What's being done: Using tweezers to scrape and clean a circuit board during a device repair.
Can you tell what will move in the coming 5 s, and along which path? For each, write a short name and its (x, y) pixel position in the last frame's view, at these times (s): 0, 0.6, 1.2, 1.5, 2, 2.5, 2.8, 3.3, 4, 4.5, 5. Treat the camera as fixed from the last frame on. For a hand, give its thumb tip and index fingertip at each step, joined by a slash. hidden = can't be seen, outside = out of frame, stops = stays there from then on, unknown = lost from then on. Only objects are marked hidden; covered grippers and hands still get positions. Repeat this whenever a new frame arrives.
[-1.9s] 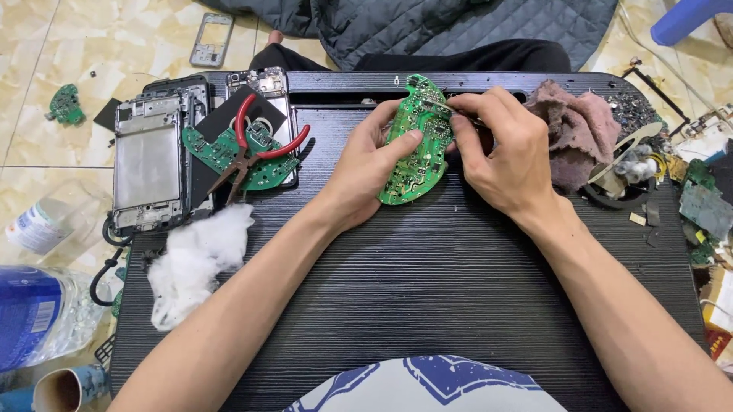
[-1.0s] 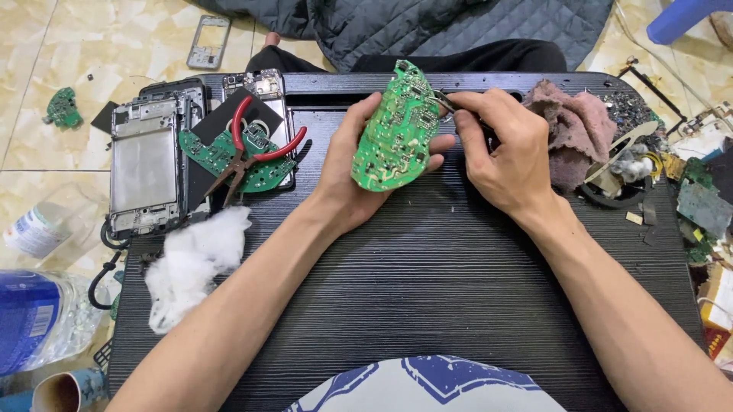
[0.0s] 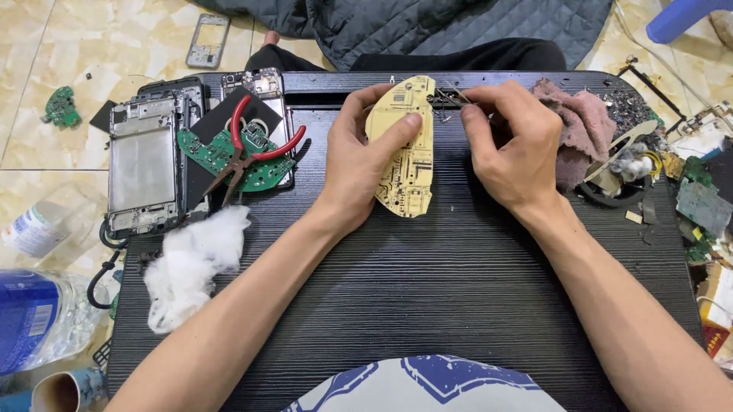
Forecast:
metal tweezers: (462, 100) (448, 114) (439, 123) (438, 129) (428, 128) (422, 120) (416, 123) (411, 122) (416, 128) (414, 129) (410, 126)
left hand: (429, 126)/(398, 91) (418, 120)/(408, 99) (419, 130)/(413, 95) (417, 133)/(415, 95) (416, 134)/(408, 100) (416, 136)/(408, 99) (408, 135)/(400, 94) (411, 131)/(400, 96) (405, 132)/(397, 97) (408, 140)/(399, 96) (414, 149)/(414, 116)
right hand: (465, 100)/(460, 96) (452, 114)/(452, 117) (444, 123)/(444, 126) (445, 126)/(444, 129) (429, 128)/(434, 130) (440, 115)/(435, 124) (435, 124)/(425, 130) (431, 131)/(414, 125) stops

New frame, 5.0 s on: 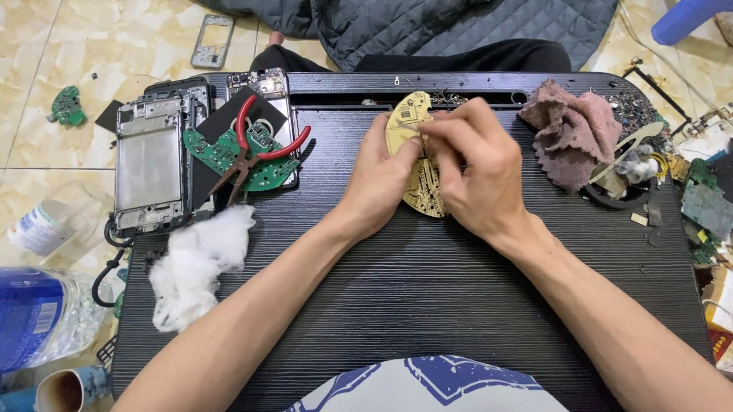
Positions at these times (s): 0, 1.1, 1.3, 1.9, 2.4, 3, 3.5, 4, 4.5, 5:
metal tweezers: (413, 127) (416, 130) (418, 129) (421, 123) (430, 116) (430, 118) (430, 119) (421, 133) (455, 108) (455, 106)
left hand: (417, 150)/(418, 117) (420, 148)/(421, 125) (424, 147)/(423, 125) (423, 147)/(420, 122) (426, 147)/(423, 122) (426, 147)/(420, 123) (426, 146)/(422, 123) (422, 148)/(421, 123) (407, 131)/(406, 111) (409, 125)/(404, 105)
right hand: (433, 132)/(416, 130) (442, 132)/(423, 134) (445, 127)/(428, 129) (448, 126)/(432, 127) (450, 122)/(436, 123) (447, 125)/(437, 124) (446, 126)/(439, 125) (441, 138)/(424, 139) (469, 118)/(460, 112) (456, 111)/(455, 107)

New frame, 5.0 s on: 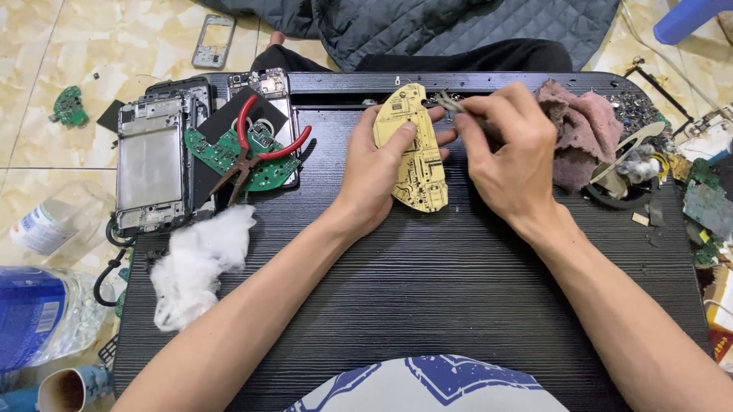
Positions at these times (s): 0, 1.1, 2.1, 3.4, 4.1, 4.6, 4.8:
half-moon circuit board, green and yellow sides: (415, 151) (416, 178) (416, 175) (417, 167) (418, 175) (419, 168) (418, 168)
metal tweezers: (456, 106) (447, 133) (444, 124) (447, 118) (438, 128) (450, 111) (440, 122)
left hand: (410, 125)/(405, 105) (429, 146)/(434, 126) (424, 139)/(431, 125) (420, 131)/(427, 116) (435, 149)/(439, 130) (425, 137)/(432, 121) (430, 139)/(434, 120)
right hand: (457, 111)/(456, 107) (455, 129)/(452, 133) (458, 113)/(455, 124) (450, 114)/(448, 111) (444, 122)/(440, 128) (456, 109)/(457, 110) (449, 116)/(446, 121)

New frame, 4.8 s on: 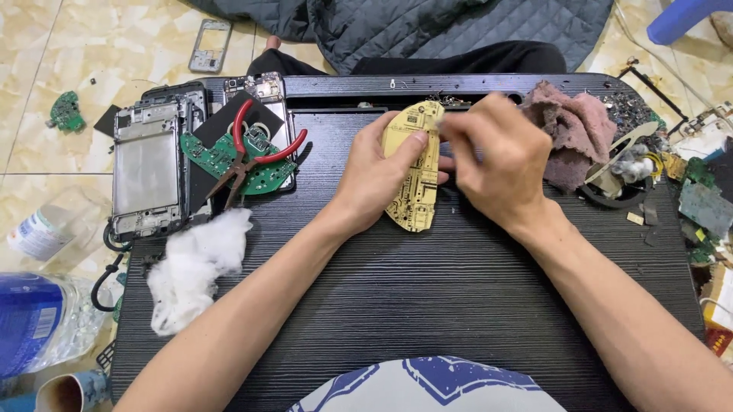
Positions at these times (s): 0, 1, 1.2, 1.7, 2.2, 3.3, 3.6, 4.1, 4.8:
half-moon circuit board, green and yellow sides: (417, 168) (411, 158) (411, 161) (408, 168) (407, 173) (408, 177) (407, 179) (406, 183) (408, 167)
metal tweezers: (439, 122) (471, 110) (462, 111) (452, 113) (451, 117) (450, 120) (451, 122) (453, 126) (453, 99)
left hand: (428, 139)/(432, 120) (415, 123)/(424, 104) (419, 125)/(428, 106) (429, 141)/(431, 118) (429, 149)/(431, 121) (432, 152)/(434, 124) (432, 157)/(434, 130) (433, 160)/(433, 129) (416, 144)/(425, 112)
right hand: (447, 116)/(444, 122) (469, 111)/(470, 103) (459, 114)/(458, 103) (449, 117)/(449, 109) (452, 120)/(449, 116) (457, 126)/(451, 119) (460, 127)/(455, 121) (457, 130)/(455, 125) (468, 109)/(457, 102)

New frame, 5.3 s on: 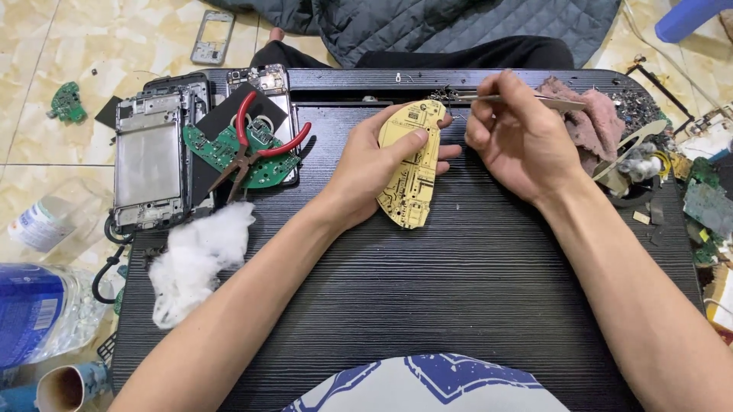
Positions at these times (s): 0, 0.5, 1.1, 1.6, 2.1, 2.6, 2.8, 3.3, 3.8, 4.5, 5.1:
half-moon circuit board, green and yellow sides: (410, 166) (409, 167) (409, 167) (405, 179) (403, 181) (401, 185) (403, 184) (401, 189) (405, 185) (406, 181) (412, 167)
metal tweezers: (521, 101) (502, 111) (505, 108) (512, 116) (514, 114) (513, 113) (511, 112) (512, 114) (515, 112) (512, 108) (519, 110)
left hand: (425, 137)/(431, 108) (429, 139)/(434, 114) (429, 139)/(434, 118) (430, 152)/(438, 128) (429, 157)/(442, 136) (430, 163)/(444, 142) (430, 158)/(443, 138) (431, 170)/(439, 142) (432, 160)/(439, 132) (434, 155)/(438, 128) (424, 135)/(437, 114)
right hand: (508, 77)/(486, 90) (466, 119)/(473, 107) (466, 119)/(482, 104) (476, 130)/(492, 118) (477, 132)/(501, 124) (475, 135)/(497, 125) (474, 129)/(496, 124) (475, 134)/(495, 124) (474, 128)/(498, 120) (476, 122)/(498, 117) (463, 120)/(466, 104)

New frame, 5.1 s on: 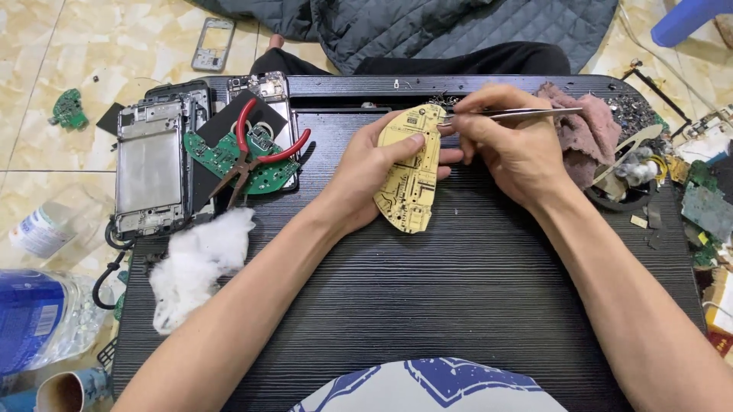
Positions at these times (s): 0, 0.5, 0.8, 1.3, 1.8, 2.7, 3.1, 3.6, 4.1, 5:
metal tweezers: (515, 113) (514, 111) (509, 114) (499, 127) (483, 132) (495, 117) (487, 126) (481, 137) (479, 138) (495, 132)
left hand: (422, 138)/(434, 117) (413, 129)/(423, 109) (412, 127)/(423, 111) (418, 127)/(424, 114) (417, 126)/(421, 111) (413, 130)/(422, 111) (411, 134)/(419, 117) (417, 135)/(421, 121) (419, 135)/(421, 118) (419, 141)/(419, 116)
right hand: (461, 123)/(464, 108) (472, 117)/(470, 99) (479, 109)/(466, 81) (451, 131)/(458, 123) (448, 130)/(458, 107) (457, 121)/(472, 110) (445, 126)/(462, 123) (439, 128)/(458, 131) (436, 124)/(456, 131) (441, 122)/(459, 124)

